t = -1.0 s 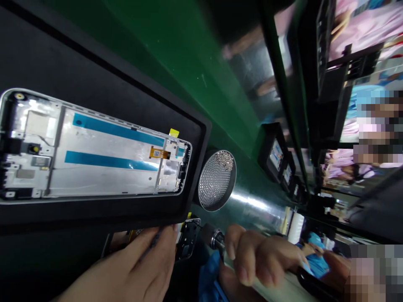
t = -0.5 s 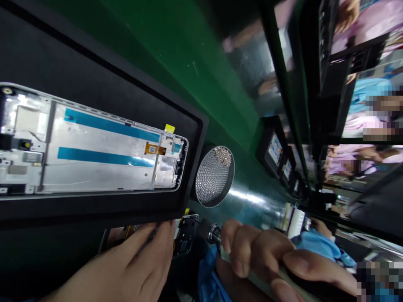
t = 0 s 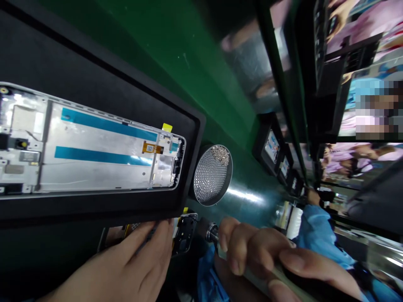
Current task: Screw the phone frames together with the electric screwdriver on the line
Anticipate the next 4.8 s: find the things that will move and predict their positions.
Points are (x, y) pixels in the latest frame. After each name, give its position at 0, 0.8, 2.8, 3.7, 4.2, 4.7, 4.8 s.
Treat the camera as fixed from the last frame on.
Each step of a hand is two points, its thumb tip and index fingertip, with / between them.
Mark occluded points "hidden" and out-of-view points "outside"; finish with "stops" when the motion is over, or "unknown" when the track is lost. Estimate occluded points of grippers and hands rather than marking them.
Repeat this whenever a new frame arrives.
pale green electric screwdriver: (271, 279) (286, 281) hidden hidden hidden outside outside
open-backed phone with battery: (149, 235) (151, 234) (147, 231) (149, 232) (141, 243) stops
left hand: (153, 288)/(173, 241) (154, 282)/(172, 242) (154, 280)/(172, 242) (154, 282)/(172, 243) (151, 286)/(166, 255) (151, 273)/(164, 253) (151, 271)/(165, 252)
right hand: (285, 284)/(288, 265) (311, 282)/(284, 265) unknown

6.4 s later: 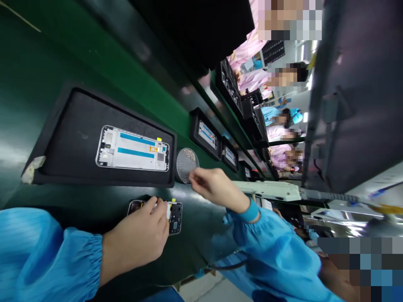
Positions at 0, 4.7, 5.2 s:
pale green electric screwdriver: (268, 190) (317, 178) (254, 213)
open-backed phone with battery: (155, 216) outside outside
silver phone frame with blue strips: (133, 149) (142, 225) (150, 223)
left hand: (164, 231)/(169, 217) (148, 239)/(150, 227) (154, 245)/(160, 223)
right hand: (191, 179)/(191, 184) (260, 165)/(267, 156) (217, 208)/(224, 190)

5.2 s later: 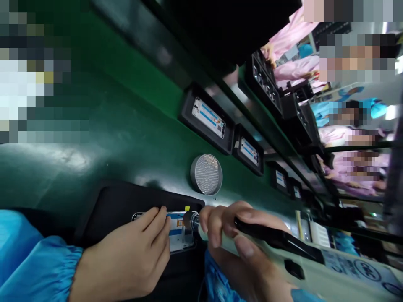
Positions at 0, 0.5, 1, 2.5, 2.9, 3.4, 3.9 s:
pale green electric screwdriver: (302, 264) (269, 255) (268, 256) hidden hidden outside outside
silver phone frame with blue strips: (162, 232) (164, 232) (165, 233) (192, 280) (191, 278) (180, 268) (170, 259)
left hand: (165, 259)/(173, 235) (165, 258)/(174, 234) (164, 260)/(174, 236) outside/(191, 280) outside/(194, 277) unknown
right hand: (241, 238)/(253, 217) (224, 232)/(231, 214) (221, 234)/(229, 218) outside outside outside outside

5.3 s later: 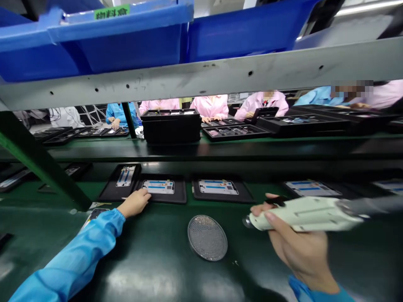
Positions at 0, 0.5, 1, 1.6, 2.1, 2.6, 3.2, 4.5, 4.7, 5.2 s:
pale green electric screwdriver: (302, 215) (318, 223) (222, 212) (216, 209) (211, 257) (190, 270) (191, 276) (335, 277) (337, 278) (342, 278)
black tray: (161, 189) (157, 246) outside stops
silver phone frame with blue strips: (157, 187) (157, 239) (163, 263) (171, 298) (168, 301) outside outside outside outside outside
left hand: (151, 204)/(151, 197) (126, 292)/(143, 286) unknown
right hand: (265, 214)/(273, 198) (272, 212)/(276, 205) (199, 212)/(203, 204) (196, 210)/(200, 205) (199, 255)/(195, 240) (184, 277)/(179, 257) (184, 284)/(179, 268) (265, 245)/(275, 235) (268, 248)/(279, 239) (269, 243)/(281, 240)

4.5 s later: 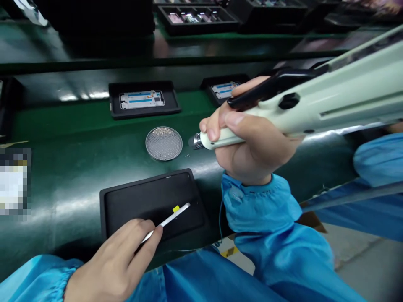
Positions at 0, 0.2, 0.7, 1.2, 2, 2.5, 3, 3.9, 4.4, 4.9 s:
pale green electric screwdriver: (309, 105) (314, 103) (328, 96) (337, 96) (358, 84) (355, 73) (330, 75) (305, 78) (207, 100) (166, 110)
black tray: (153, 211) (153, 211) (153, 211) (153, 211) (153, 211) (129, 190) (44, 112) (49, 108) stops
silver phone frame with blue strips: (157, 226) (159, 228) (162, 234) (161, 236) (155, 216) (131, 191) (50, 108) (56, 103) stops
black tray: (144, 100) (144, 100) (144, 100) (144, 100) (144, 100) (144, 100) (144, 100) (122, 148) (160, 211) (160, 211)
silver phone frame with blue strips: (142, 100) (142, 100) (142, 100) (142, 100) (142, 100) (142, 100) (142, 100) (95, 133) (139, 187) (152, 204)
left hand: (142, 243)/(160, 228) (143, 245)/(162, 231) (141, 249)/(174, 229) (145, 248)/(176, 228) (148, 200)/(158, 191) (92, 166)/(93, 164) (23, 107)/(10, 101) (108, 187)/(122, 181) unknown
right hand: (229, 106)/(240, 94) (232, 109)/(247, 93) (240, 92)/(249, 94) (233, 103)/(248, 96) (227, 111)/(245, 98) (275, 79)/(292, 67) unknown

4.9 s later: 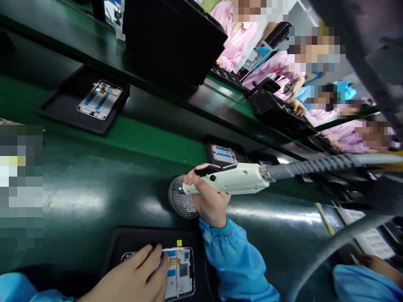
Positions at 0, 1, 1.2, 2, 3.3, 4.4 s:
pale green electric screwdriver: (227, 180) (272, 293) (252, 288) (248, 300) (253, 289) hidden
silver phone frame with blue strips: (157, 273) (159, 272) (158, 272) (159, 274) (156, 276) outside
left hand: (163, 290)/(167, 276) (163, 300)/(165, 267) (165, 300)/(165, 267) (167, 299)/(166, 270) (167, 298)/(161, 265) outside
right hand: (194, 176)/(199, 170) (207, 266)/(214, 249) (195, 265)/(200, 250) (189, 268)/(193, 253) (199, 260)/(205, 247) outside

